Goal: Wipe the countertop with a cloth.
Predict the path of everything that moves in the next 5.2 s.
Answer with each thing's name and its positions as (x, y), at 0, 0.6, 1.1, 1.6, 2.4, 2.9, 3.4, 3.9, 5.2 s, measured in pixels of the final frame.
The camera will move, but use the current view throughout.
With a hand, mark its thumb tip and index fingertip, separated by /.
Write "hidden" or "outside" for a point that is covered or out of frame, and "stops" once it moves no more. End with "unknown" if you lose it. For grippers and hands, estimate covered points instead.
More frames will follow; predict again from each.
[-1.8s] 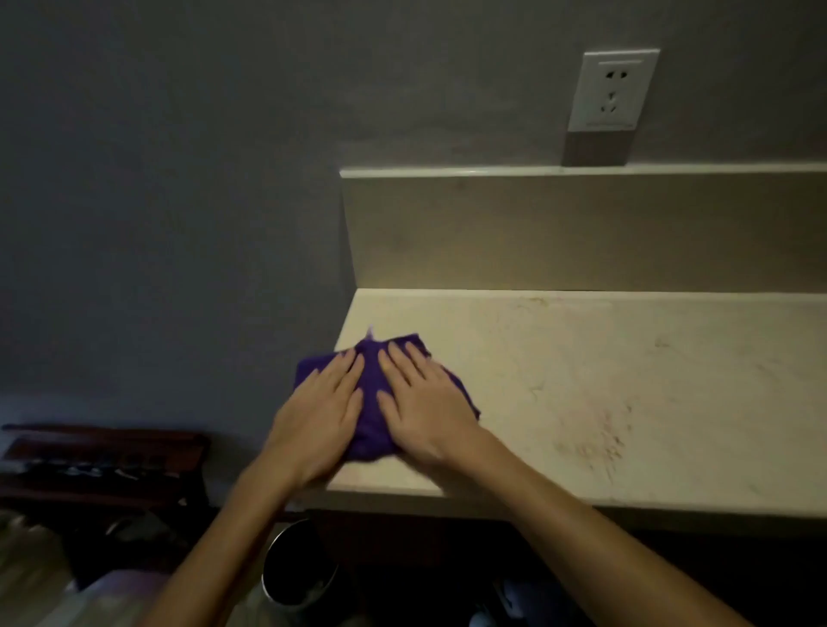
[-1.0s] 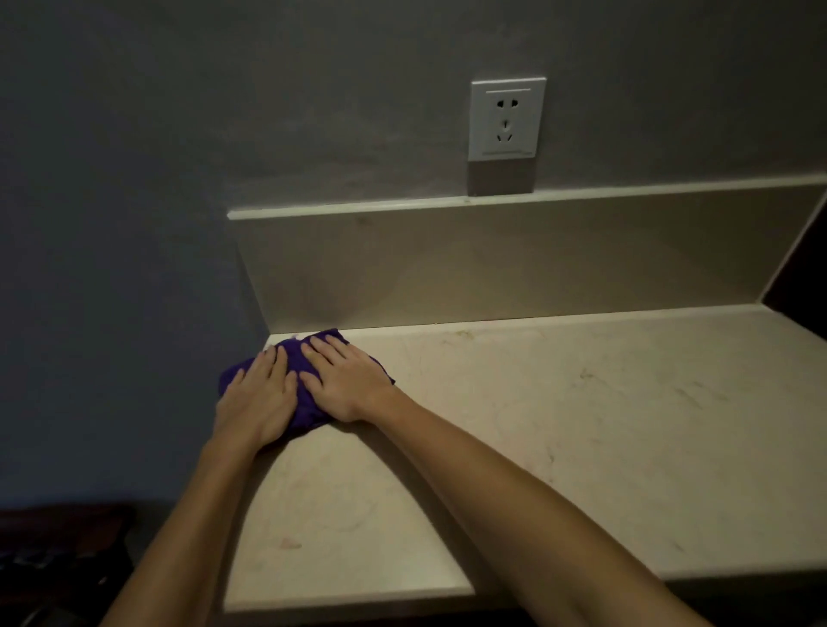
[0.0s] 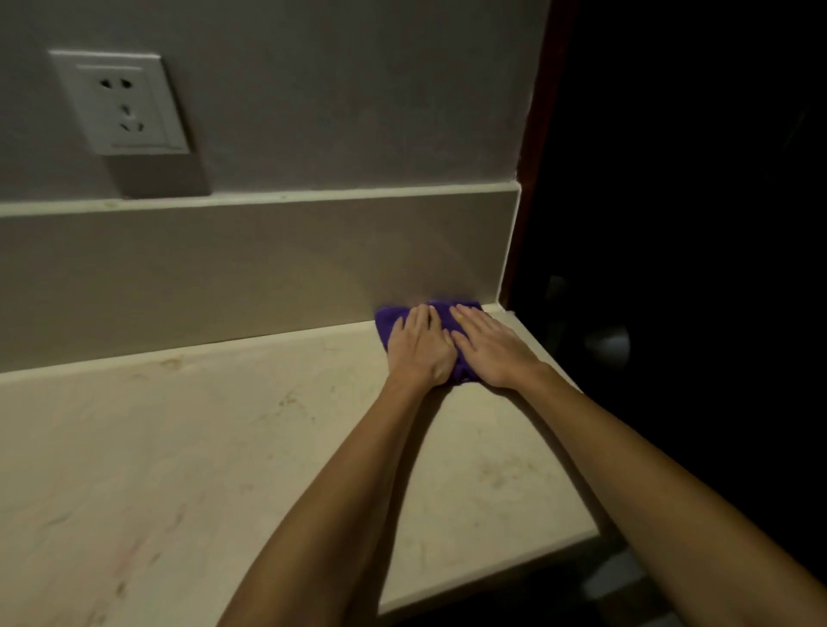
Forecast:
purple cloth: (439, 341) (484, 362) (223, 389) outside (297, 410) (536, 411) (411, 434) outside (586, 453)
left hand: (446, 327)/(432, 311) (479, 351)/(473, 330) (192, 377)/(211, 354) outside (294, 401)/(289, 366) (539, 404)/(526, 369) (388, 424)/(392, 387) outside (596, 454)/(572, 409)
right hand: (455, 329)/(455, 306) (496, 352)/(505, 326) (222, 379)/(244, 344) outside (306, 402)/(318, 364) (554, 408)/(557, 371) (411, 425)/(427, 385) outside (622, 463)/(618, 416)

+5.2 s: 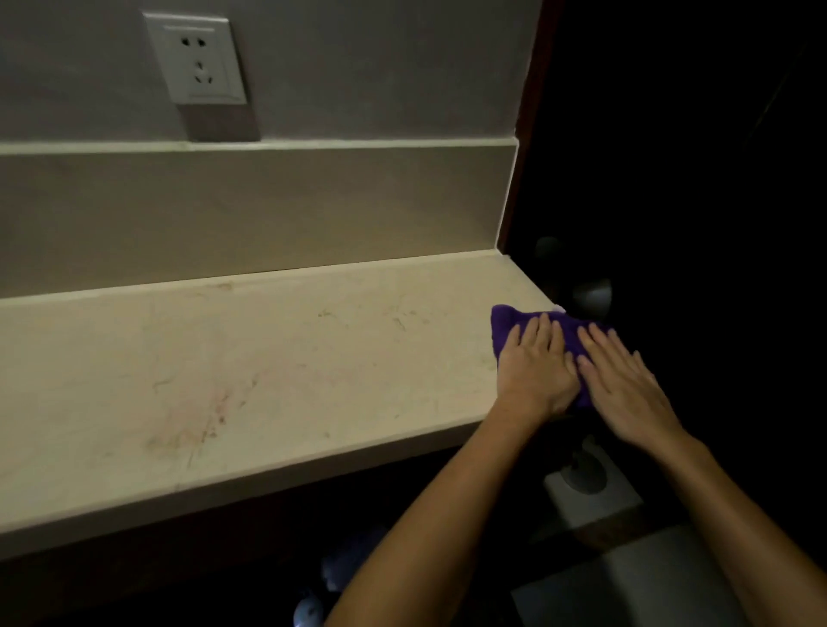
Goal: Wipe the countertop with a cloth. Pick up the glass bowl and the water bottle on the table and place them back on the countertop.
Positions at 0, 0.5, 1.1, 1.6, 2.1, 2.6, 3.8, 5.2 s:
purple cloth: (562, 356) (407, 379) outside (143, 421) (502, 348) (531, 352) hidden hidden
left hand: (569, 353)/(553, 325) (389, 370)/(389, 343) outside (123, 419)/(120, 380) (507, 338)/(490, 312) (533, 347)/(514, 321) outside unknown
right hand: (587, 355)/(590, 330) (406, 377)/(418, 341) outside (141, 420)/(152, 376) (521, 341)/(518, 312) (550, 347)/(544, 317) outside outside

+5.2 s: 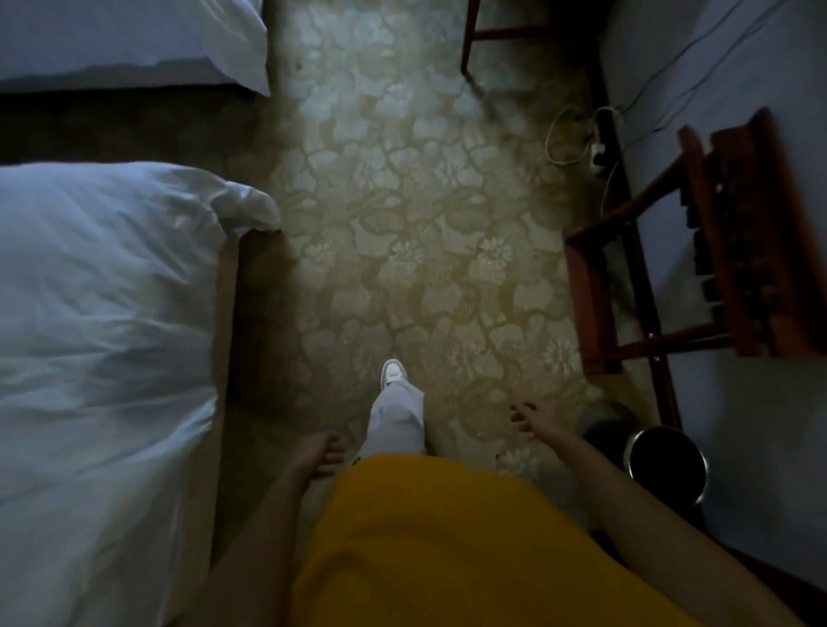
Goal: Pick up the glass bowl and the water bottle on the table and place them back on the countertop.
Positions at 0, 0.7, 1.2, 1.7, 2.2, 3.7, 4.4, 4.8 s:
left hand: (337, 442)/(339, 453) (327, 190)/(330, 197) (331, 45)/(333, 56) outside outside outside outside outside
right hand: (518, 408)/(511, 416) (484, 145)/(478, 156) (476, 38)/(471, 51) outside outside outside outside outside

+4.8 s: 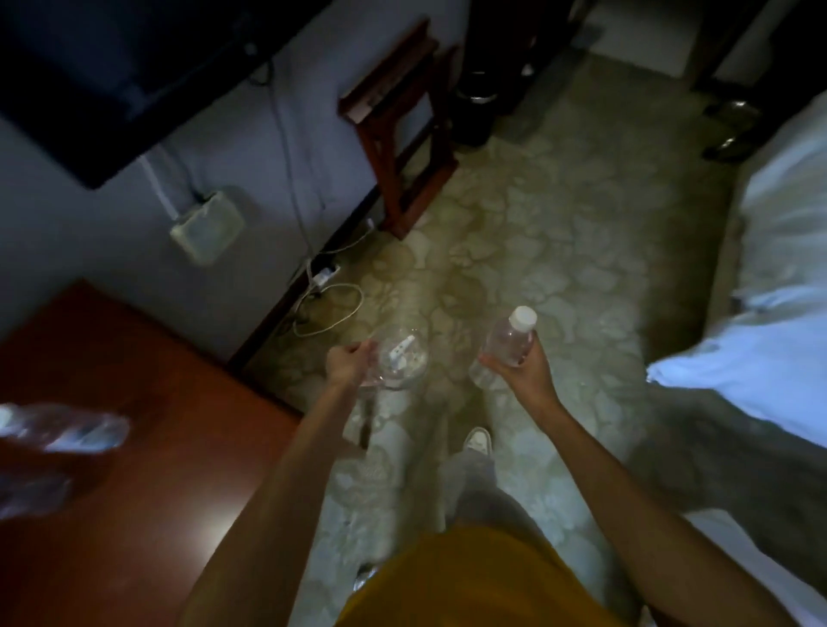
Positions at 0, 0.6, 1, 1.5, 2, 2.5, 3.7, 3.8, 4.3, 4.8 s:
small glass bowl: (398, 357) (545, 198) (599, 100) (647, 17) outside outside outside outside outside outside
clear bottle with white cap: (504, 349) (640, 198) (699, 96) (714, 18) outside outside outside outside outside outside
left hand: (374, 342)/(377, 353) (526, 179)/(532, 188) (590, 76)/(592, 88) outside/(644, 4) outside outside outside outside outside outside
right hand: (477, 356)/(506, 331) (624, 185)/(644, 180) (680, 76)/(698, 81) outside outside outside outside outside outside outside

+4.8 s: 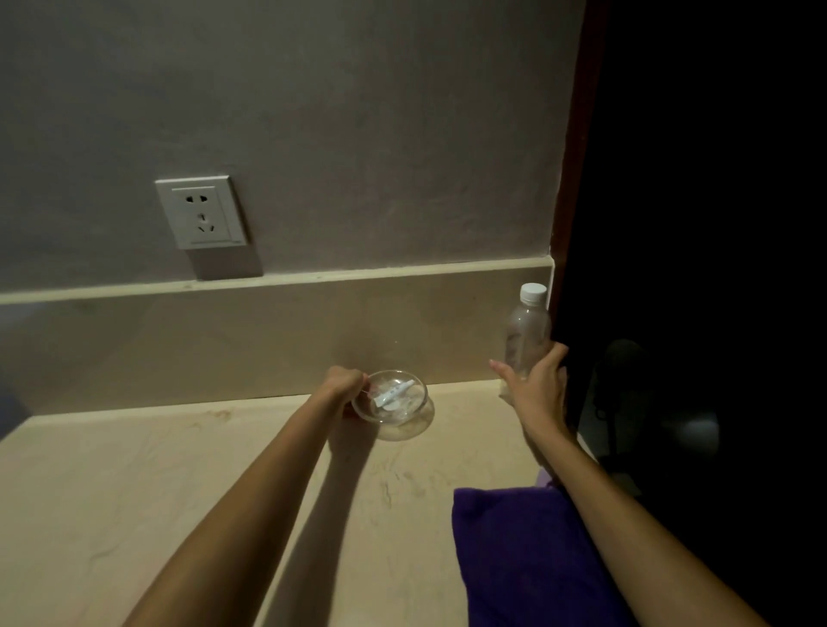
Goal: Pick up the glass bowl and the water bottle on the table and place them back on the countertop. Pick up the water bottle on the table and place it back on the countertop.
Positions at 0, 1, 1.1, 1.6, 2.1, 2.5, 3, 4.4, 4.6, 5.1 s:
left hand: (363, 385)/(368, 390) (353, 375)/(353, 391) (334, 358)/(337, 378) outside unknown
right hand: (491, 363)/(548, 344) (509, 368)/(571, 345) (512, 361)/(567, 343) (129, 558)/(159, 524) outside outside outside unknown

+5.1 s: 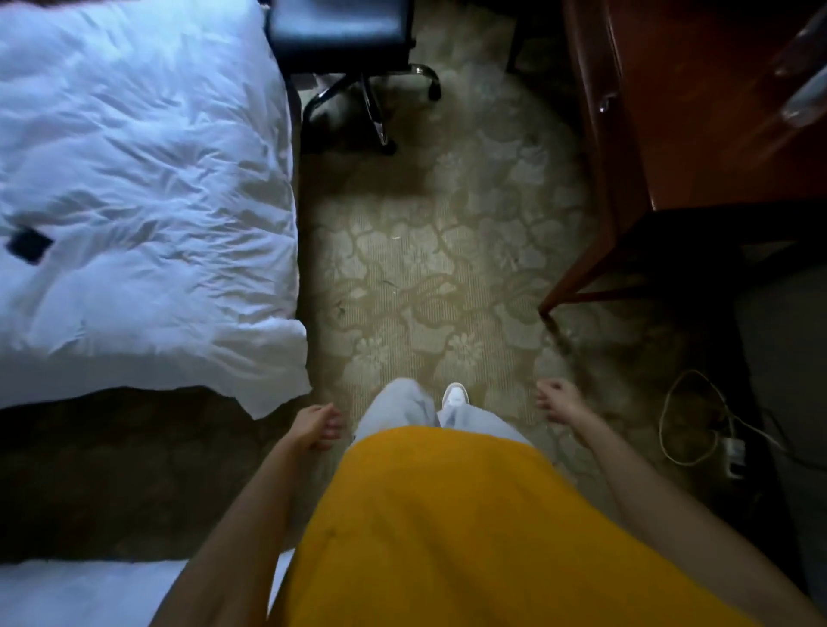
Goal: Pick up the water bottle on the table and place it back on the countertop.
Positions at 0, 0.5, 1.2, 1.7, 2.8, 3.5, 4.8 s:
clear bottle with white cap and white label: (809, 98) (809, 98) (809, 98) outside (571, 433) outside hidden
clear bottle with blue cap: (804, 47) (804, 47) (804, 47) outside (716, 382) outside hidden
left hand: (332, 413)/(328, 423) (412, 174)/(417, 185) outside (820, 32)/outside (705, 368)/(720, 383) outside unknown
right hand: (540, 387)/(537, 392) (557, 241)/(555, 247) (789, 60)/outside (822, 52)/outside (619, 405)/(587, 450) outside unknown

